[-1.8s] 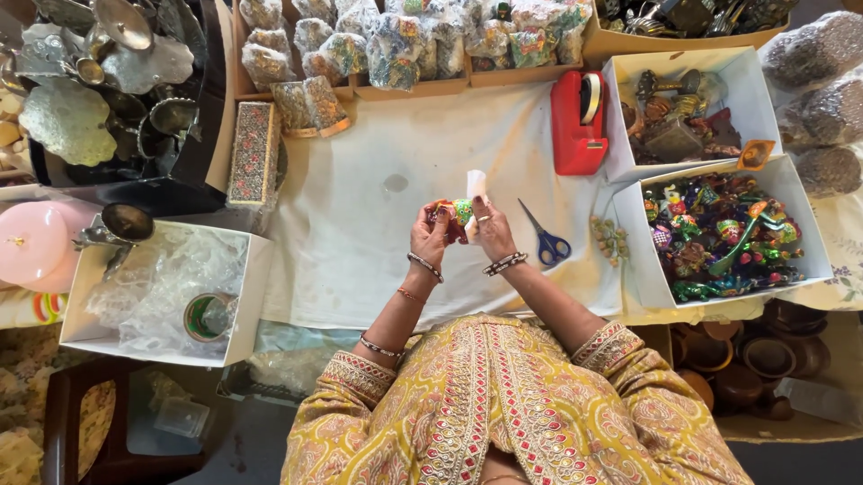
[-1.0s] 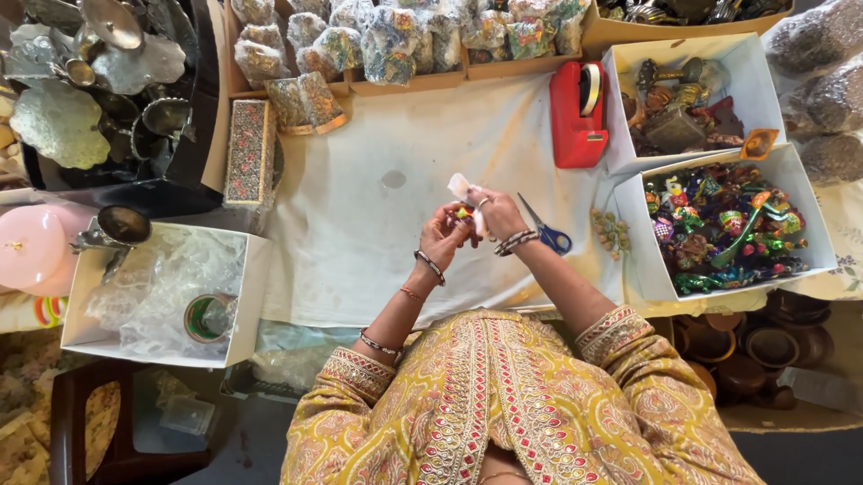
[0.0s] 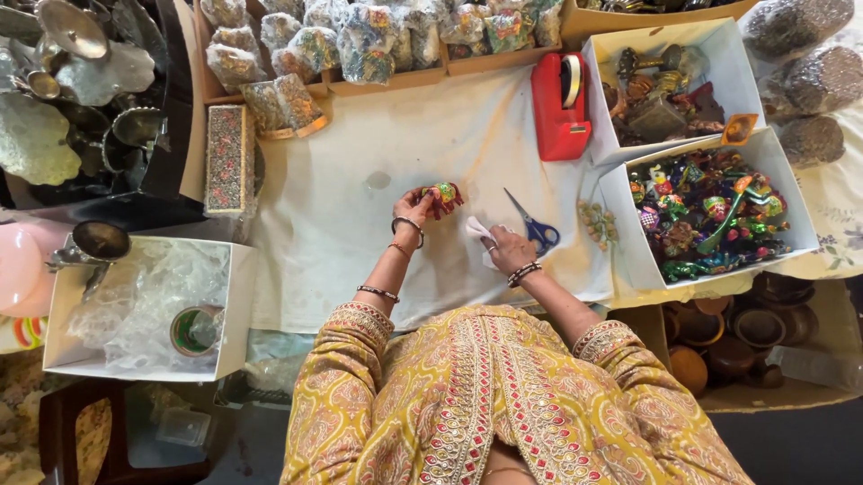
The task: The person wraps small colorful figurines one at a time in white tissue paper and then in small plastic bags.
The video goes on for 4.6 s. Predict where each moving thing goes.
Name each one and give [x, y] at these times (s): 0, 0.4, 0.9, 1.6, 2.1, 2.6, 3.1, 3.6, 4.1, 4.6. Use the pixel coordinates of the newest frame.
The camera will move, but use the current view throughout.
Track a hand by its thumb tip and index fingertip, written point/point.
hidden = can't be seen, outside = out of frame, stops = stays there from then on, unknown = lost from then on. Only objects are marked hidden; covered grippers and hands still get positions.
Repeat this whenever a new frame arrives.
red and green elephant figurine: [444, 198] [455, 220] [471, 220] [471, 226] [468, 223] [466, 220] [461, 225] [457, 229] [469, 231] [466, 233]
white tissue: [481, 234] [482, 200] [475, 194] [478, 191] [458, 212] [482, 196] [447, 202] [465, 202] [480, 193] [446, 197]
left hand: [431, 192]/[428, 187] [450, 213]/[447, 209] [459, 216]/[463, 210] [463, 225]/[469, 218] [433, 213]/[453, 213] [454, 220]/[464, 219] [454, 232]/[460, 219] [450, 228]/[451, 212] [472, 243]/[475, 227] [477, 248]/[471, 231]
right hand: [482, 238]/[492, 236] [477, 212]/[483, 205] [484, 193]/[472, 211] [483, 199]/[488, 200] [463, 235]/[457, 206] [483, 202]/[482, 199] [458, 218]/[452, 203] [470, 209]/[466, 197] [484, 199]/[498, 206] [459, 197]/[458, 203]

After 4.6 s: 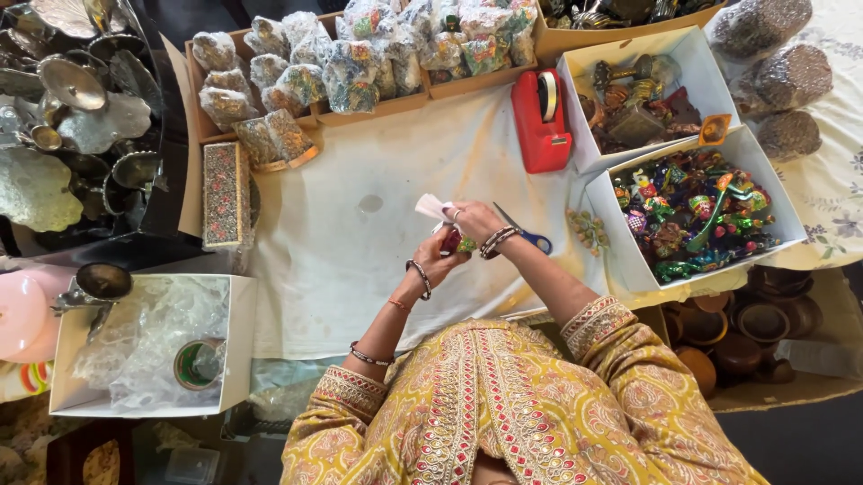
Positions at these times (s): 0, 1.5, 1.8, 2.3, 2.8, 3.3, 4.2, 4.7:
red and green elephant figurine: [457, 242] [452, 222] [450, 224] [446, 229] [444, 224] [441, 219] [438, 225] [430, 244]
white tissue: [436, 209] [488, 184] [436, 217] [447, 206] [433, 213] [463, 188] [466, 220] [426, 214]
left hand: [469, 257]/[462, 240] [453, 230]/[451, 213] [458, 258]/[459, 242] [454, 234]/[453, 218] [441, 225]/[446, 231] [436, 223]/[443, 219] [435, 226]/[433, 216] [447, 236]/[451, 233]
right hand: [447, 208]/[448, 214] [494, 186]/[486, 191] [441, 221]/[446, 223] [455, 208]/[458, 203] [440, 230]/[435, 212] [459, 203]/[463, 191] [461, 231]/[462, 226] [434, 231]/[431, 218]

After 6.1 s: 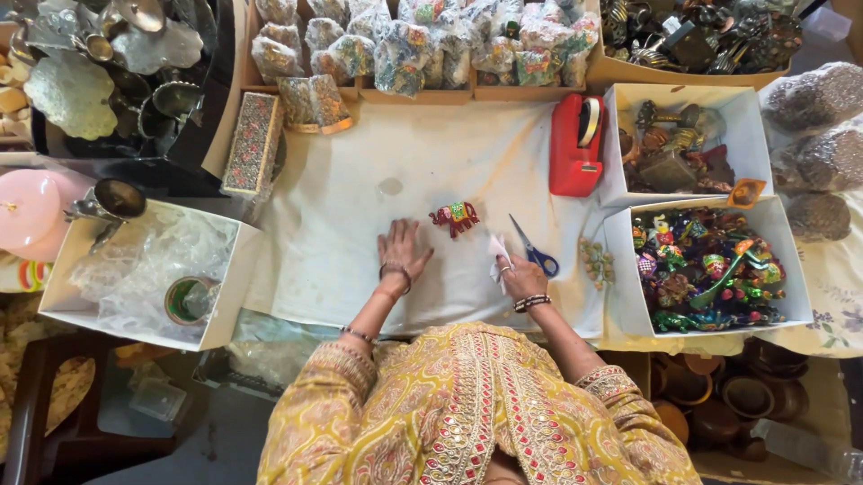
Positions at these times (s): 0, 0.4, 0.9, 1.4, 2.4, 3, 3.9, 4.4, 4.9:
white tissue: [498, 253] [564, 198] [562, 199] [554, 202] [559, 215] stops
clear bubble wrap bag: hidden hidden hidden hidden hidden hidden [309, 348] [357, 284] [382, 260]
left hand: [428, 249]/[416, 223] [418, 275]/[404, 246] [415, 270]/[403, 243] [411, 267]/[399, 240] [328, 341]/[316, 342] [360, 333]/[350, 326] [304, 364]/[305, 344] [328, 323]/[348, 290] [365, 274]/[360, 259]
right hand: [499, 257]/[503, 267] [552, 204]/[560, 202] [554, 222]/[566, 197] [556, 211]/[560, 206] [495, 239]/[492, 248] [488, 250]/[500, 255] [471, 248]/[481, 256] [378, 275]/[369, 270] [389, 274]/[383, 246]

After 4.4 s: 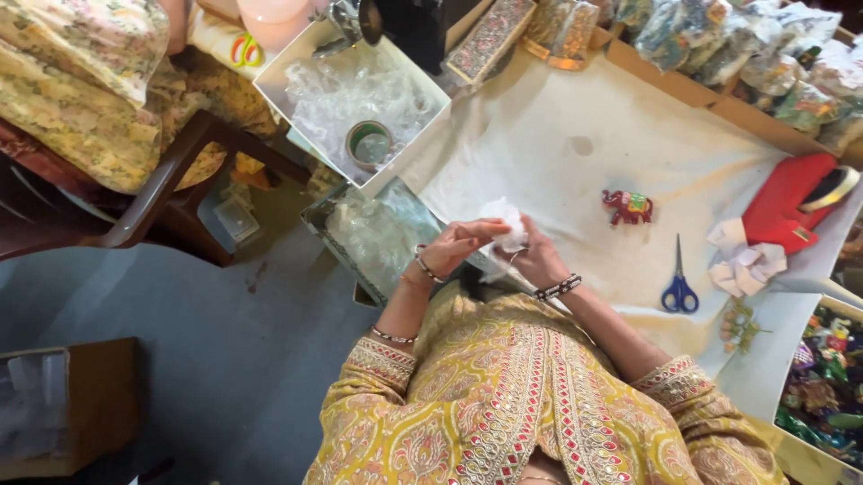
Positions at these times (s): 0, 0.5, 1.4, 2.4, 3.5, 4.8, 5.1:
clear bubble wrap bag: [504, 224] [536, 215] [508, 230] [552, 265] [620, 245] [671, 275] [650, 257]
left hand: [475, 243]/[502, 225] [514, 219]/[514, 203] [462, 219]/[464, 210] [429, 237]/[430, 241] [610, 252]/[617, 245] [638, 280]/[642, 265] [624, 241]/[623, 241]
right hand: [520, 227]/[511, 218] [536, 232]/[543, 203] [546, 236]/[547, 228] [572, 274]/[574, 271] [644, 284]/[669, 258] [721, 270]/[714, 268] [680, 268]/[707, 253]

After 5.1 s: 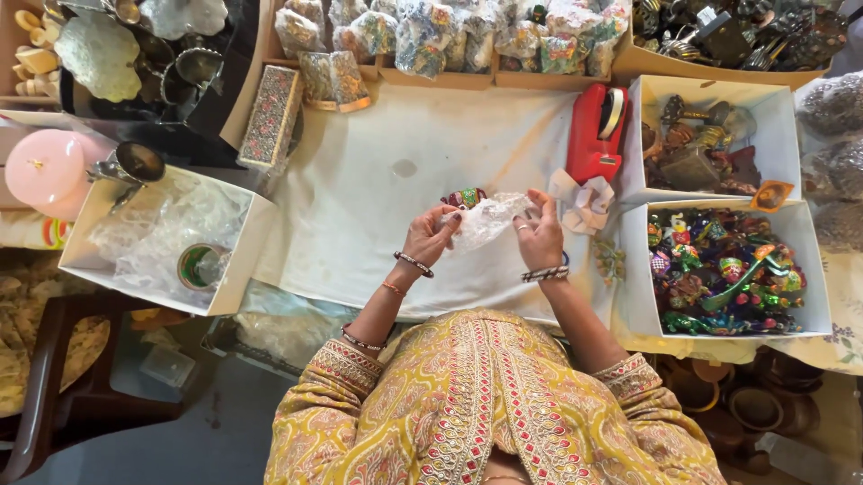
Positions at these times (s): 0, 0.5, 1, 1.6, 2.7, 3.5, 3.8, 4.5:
clear bubble wrap bag: [488, 220] [464, 228] [462, 224] [459, 223] [461, 227] [462, 238] [463, 244] [459, 225]
left hand: [460, 217]/[462, 217] [465, 250]/[469, 213] [442, 218]/[439, 214] [464, 235]/[458, 230] [453, 222]/[445, 215] [423, 219]/[424, 217] [430, 221]/[433, 220] [417, 223]/[418, 189]
right hand: [515, 217]/[528, 194] [489, 226]/[488, 218] [490, 233]/[491, 228] [474, 231]/[476, 221] [481, 228]/[484, 223] [515, 210]/[510, 205] [507, 207]/[481, 207] [492, 217]/[489, 209]

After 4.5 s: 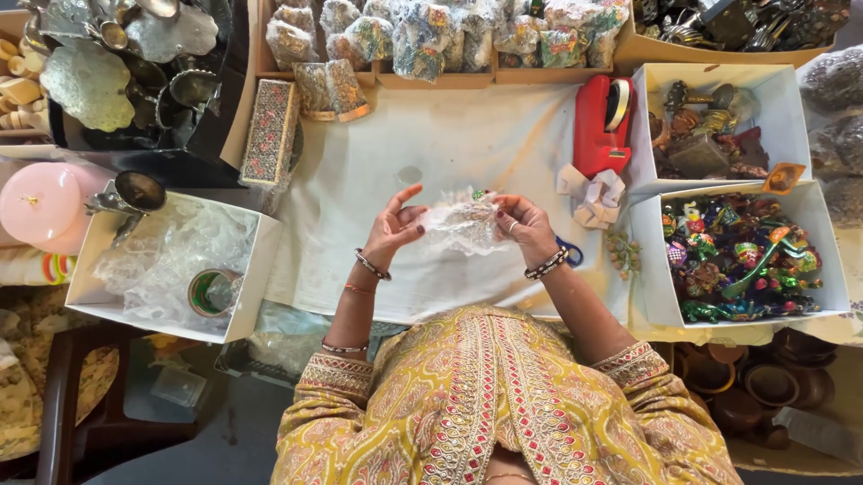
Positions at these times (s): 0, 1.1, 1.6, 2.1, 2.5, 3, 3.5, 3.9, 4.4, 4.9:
red and green elephant figurine: [479, 197] [479, 197] [479, 197] [479, 197] [474, 198] [508, 189] [544, 191] stops
clear bubble wrap bag: [465, 222] [466, 230] [474, 225] [461, 227] [371, 206] [378, 207] [441, 228] [457, 222] [455, 228] [465, 236]
left hand: [423, 224]/[421, 189] [377, 204]/[400, 191] [450, 240]/[455, 228] [429, 222]/[429, 211] [366, 203]/[374, 206] [394, 204]/[391, 197] [473, 235]/[472, 215] [457, 249]/[478, 235] [483, 261]/[484, 247] [428, 251]/[430, 242]
right hand: [498, 213]/[495, 204] [514, 202]/[513, 203] [521, 196]/[519, 201] [509, 202]/[505, 208] [484, 214]/[484, 194] [513, 213]/[497, 194] [493, 218]/[475, 243] [491, 211]/[489, 206] [477, 227]/[473, 220] [473, 261]/[474, 226]

